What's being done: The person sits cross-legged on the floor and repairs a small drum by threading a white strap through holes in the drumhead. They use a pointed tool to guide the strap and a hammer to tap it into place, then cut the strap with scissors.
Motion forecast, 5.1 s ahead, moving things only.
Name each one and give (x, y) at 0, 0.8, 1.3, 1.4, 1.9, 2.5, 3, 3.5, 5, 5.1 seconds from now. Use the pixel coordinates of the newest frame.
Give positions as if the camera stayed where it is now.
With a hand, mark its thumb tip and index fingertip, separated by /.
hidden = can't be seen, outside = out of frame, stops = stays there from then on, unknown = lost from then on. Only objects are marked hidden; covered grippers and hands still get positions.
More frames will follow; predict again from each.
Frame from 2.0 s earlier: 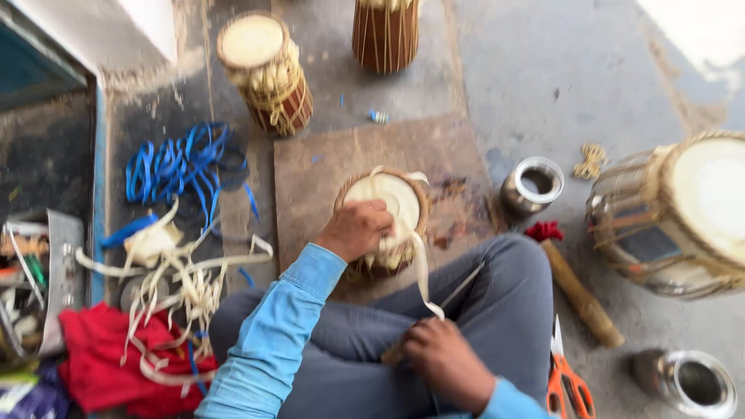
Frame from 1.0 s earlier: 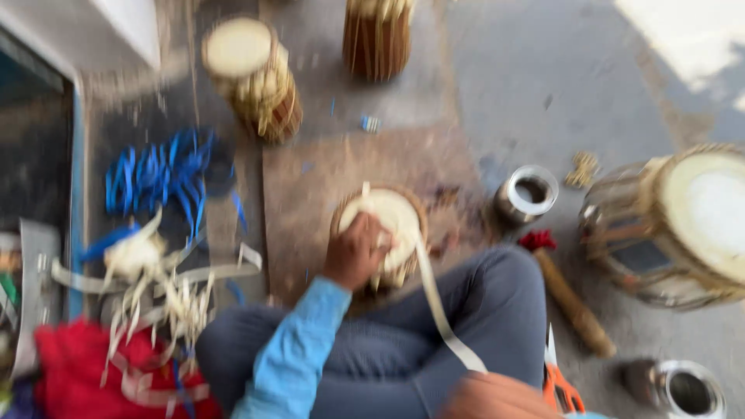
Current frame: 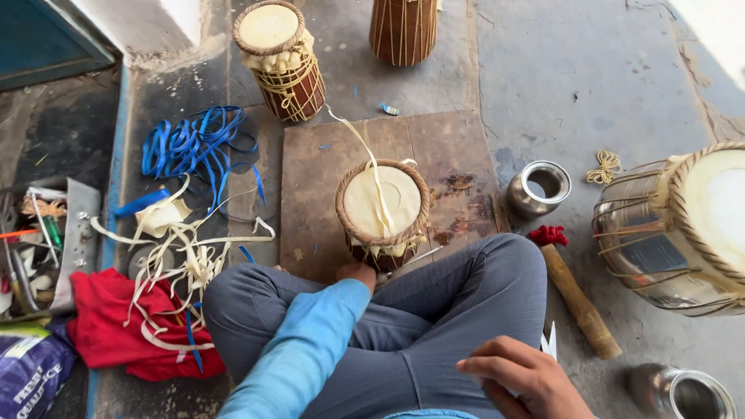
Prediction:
small drum with braided rim: (383, 211) (385, 205) (387, 196) (386, 194) (386, 195) (391, 198) (393, 196) (402, 200) (375, 201) (375, 201)
white lacing strap: (377, 180) (377, 180) (377, 180) (377, 180) (377, 180) (377, 180) (377, 180) (377, 180) (415, 252) (401, 248)
awl with wooden handle: (413, 260) (466, 199) (426, 138) (417, 137) (373, 165) (484, 266) (487, 303) (431, 316) (407, 323) (407, 323)
left hand: (369, 289)/(365, 283) (385, 220)/(355, 203) (396, 224)/(360, 158) (396, 220)/(359, 156) (392, 201)/(359, 157) (396, 201)/(367, 164) (398, 200)/(367, 164) (400, 197)/(377, 168) (409, 252)/(411, 241) (391, 235)/(393, 231)
right hand: (479, 378)/(461, 367) (486, 227)/(507, 170) (488, 104)/(489, 98) (478, 99)/(475, 99) (438, 133)/(433, 155) (538, 303)/(516, 267) (524, 352)/(509, 311) (460, 341)/(448, 317) (441, 281)/(420, 280) (431, 302)/(415, 301)

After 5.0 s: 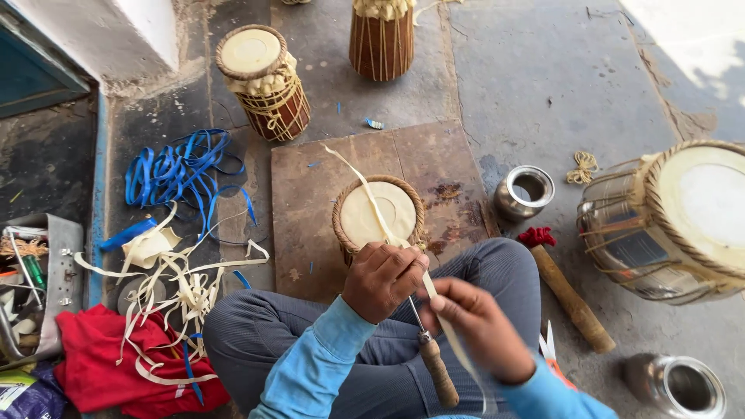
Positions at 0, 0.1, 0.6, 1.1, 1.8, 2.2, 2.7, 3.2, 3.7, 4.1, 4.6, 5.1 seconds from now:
small drum with braided rim: (380, 219) (380, 219) (380, 219) (380, 219) (368, 220) (373, 224) (375, 221) (374, 223) (372, 223) (373, 227) (373, 226) (364, 220)
white lacing strap: (421, 270) (407, 266) (399, 254) (361, 217) (359, 213) (372, 219) (372, 220) (381, 248) (395, 282) (398, 263) stops
awl with wooden handle: (426, 340) (426, 340) (426, 340) (412, 330) (406, 334) (478, 338) (440, 371) (394, 411) (394, 411) (394, 411) (424, 418) (428, 187)
left hand: (415, 270)/(417, 259) (396, 255)/(398, 250) (442, 319)/(434, 309) (368, 233)/(351, 246) (382, 240)/(368, 244) (390, 252)/(380, 248) (382, 267)/(376, 249) (382, 267)/(375, 251) (385, 276)/(375, 259) (382, 278)/(376, 266) (384, 280)/(376, 262) (389, 272)/(373, 259)
right hand: (448, 296)/(426, 297) (440, 318)/(423, 318) (450, 328)/(449, 325) (417, 343)/(422, 320) (400, 362)/(403, 334) (494, 374)/(487, 351) outside/(385, 416) (392, 265)/(394, 259) (484, 313)/(471, 319) (412, 297)/(409, 284) outside/(438, 404) (515, 168)/(493, 157)

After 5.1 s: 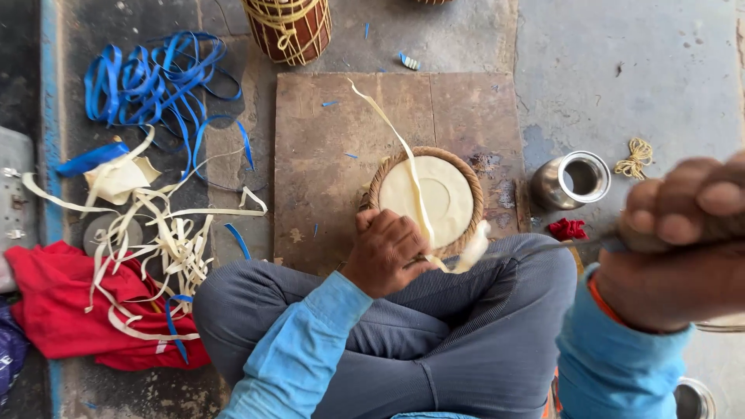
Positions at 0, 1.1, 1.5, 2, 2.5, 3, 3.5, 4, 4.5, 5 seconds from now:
small drum with braided rim: (424, 205) (412, 187) (412, 189) (413, 186) (402, 186) (414, 185) (415, 186) (419, 188) (435, 191) (446, 219)
white lacing strap: (427, 233) (427, 233) (427, 233) (427, 233) (427, 233) (427, 233) (427, 233) (427, 233) (427, 233) (414, 191)
awl with wooden handle: (605, 239) (488, 127) (454, 123) (430, 95) (400, 42) (589, 302) (561, 321) (498, 353) (464, 327) (457, 332)
left hand: (437, 267)/(424, 251) (426, 264)/(420, 245) (430, 265)/(425, 263) (429, 263)/(425, 261) (429, 258)/(424, 258) (428, 257)/(428, 252) (427, 252)/(425, 254) (429, 247)/(426, 248) (428, 244)/(428, 241) (433, 138)/(414, 128)
right hand: (729, 230)/(676, 193) (576, 91)/(576, 68) (534, 93)/(544, 67) (505, 81)/(514, 53) (398, 48)/(405, 17) (669, 330)/(671, 305) (620, 379)/(596, 326) (515, 394)/(516, 360) (480, 343)/(461, 317) (463, 344)/(445, 327)

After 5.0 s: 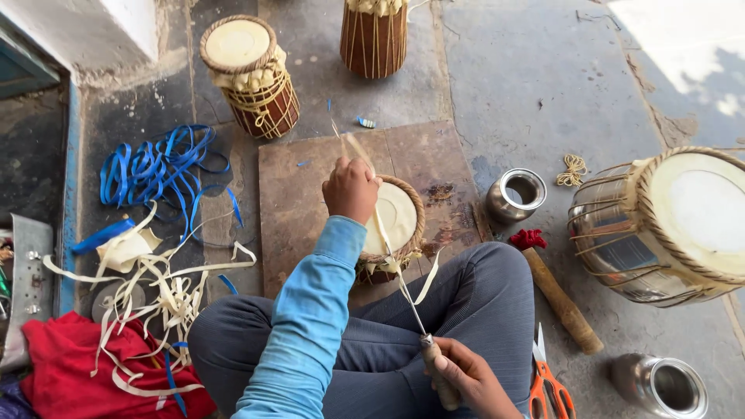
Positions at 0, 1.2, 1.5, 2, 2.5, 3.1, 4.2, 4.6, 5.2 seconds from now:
small drum with braided rim: (387, 229) (387, 229) (387, 229) (374, 229) (374, 226) (360, 220) (367, 225) (367, 224) (365, 219)
white lacing strap: (380, 228) (418, 282) (430, 272) (374, 227) (374, 226) (375, 250) (417, 300) (404, 290) (381, 275)
awl with wooden handle: (427, 340) (447, 373) (447, 373) (418, 339) (416, 337) (474, 361) (413, 418) stops
left hand: (381, 181)/(364, 175) (448, 334)/(437, 331) (439, 322)/(435, 327) (375, 239)/(363, 238) (381, 238)/(369, 242) (374, 246)/(368, 243) (370, 275)/(365, 263) stops
right hand: (440, 355)/(425, 345) (457, 342)/(455, 324) (459, 324)/(454, 310) (408, 341)/(398, 321) (409, 340)/(397, 326) (485, 387)/(476, 364) (536, 355)/(516, 360) (425, 276)/(408, 298) (389, 293)/(383, 308)

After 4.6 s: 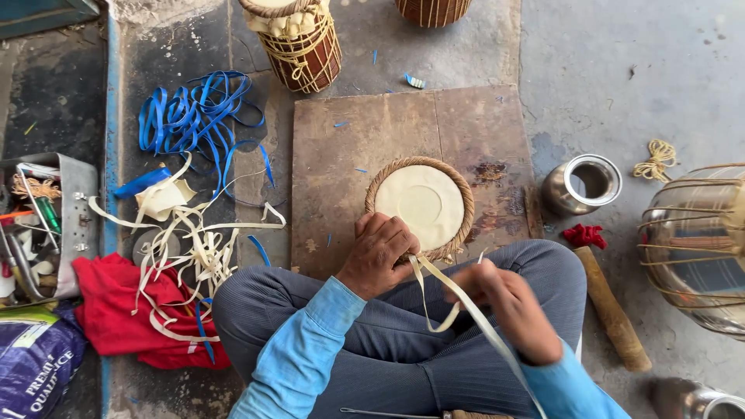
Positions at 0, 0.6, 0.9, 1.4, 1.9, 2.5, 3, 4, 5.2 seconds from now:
small drum with braided rim: (419, 209) (418, 203) (420, 203) (418, 209) (414, 211) (409, 183) (400, 173) (396, 180) (389, 183)
white lacing strap: (454, 289) (430, 272) (434, 273) (438, 282) (451, 292) (350, 102) stops
awl with wooden handle: (442, 416) (442, 416) (442, 416) (442, 416) (442, 416) (450, 414) (481, 180) (468, 242) (463, 227)
left hand: (416, 266)/(413, 251) (412, 266)/(411, 252) (411, 266)/(412, 252) (412, 264)/(414, 251) (420, 264)/(419, 251) (424, 173)/(410, 175) (411, 174)/(400, 159) (426, 179)/(397, 149) (426, 176)/(392, 157)
right hand: (478, 274)/(455, 293) (435, 285)/(426, 300) (448, 290)/(443, 307) (429, 292)/(413, 288) (453, 305)/(440, 299) outside/(470, 401) (467, 202)/(466, 197) (489, 265)/(489, 239) (501, 243)/(489, 225)

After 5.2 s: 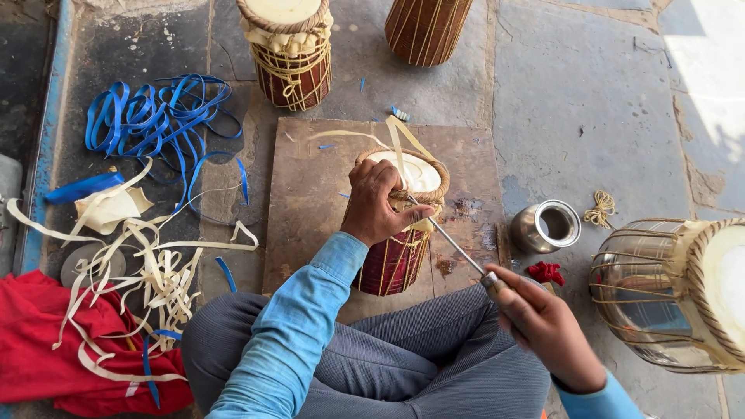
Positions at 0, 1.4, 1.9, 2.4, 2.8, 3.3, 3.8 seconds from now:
small drum with braided rim: (396, 221) (438, 259) (438, 275) (427, 266) (425, 276) stops
white lacing strap: (396, 145) (396, 145) (443, 330) (428, 356) (486, 354) (397, 339) (388, 294)
awl with wooden handle: (487, 278) outside stops
left hand: (432, 216)/(395, 193) (465, 277)/(465, 266) (442, 296)/(449, 296) (426, 290)/(428, 285) (421, 285)/(409, 276) (472, 396)/(463, 379) (428, 323)/(419, 316)
right hand: (507, 290)/(489, 269) (468, 355)/(466, 323) (461, 334)/(437, 329) (434, 385)/(412, 392) outside (472, 407)/(467, 386) (470, 363)/(458, 373)

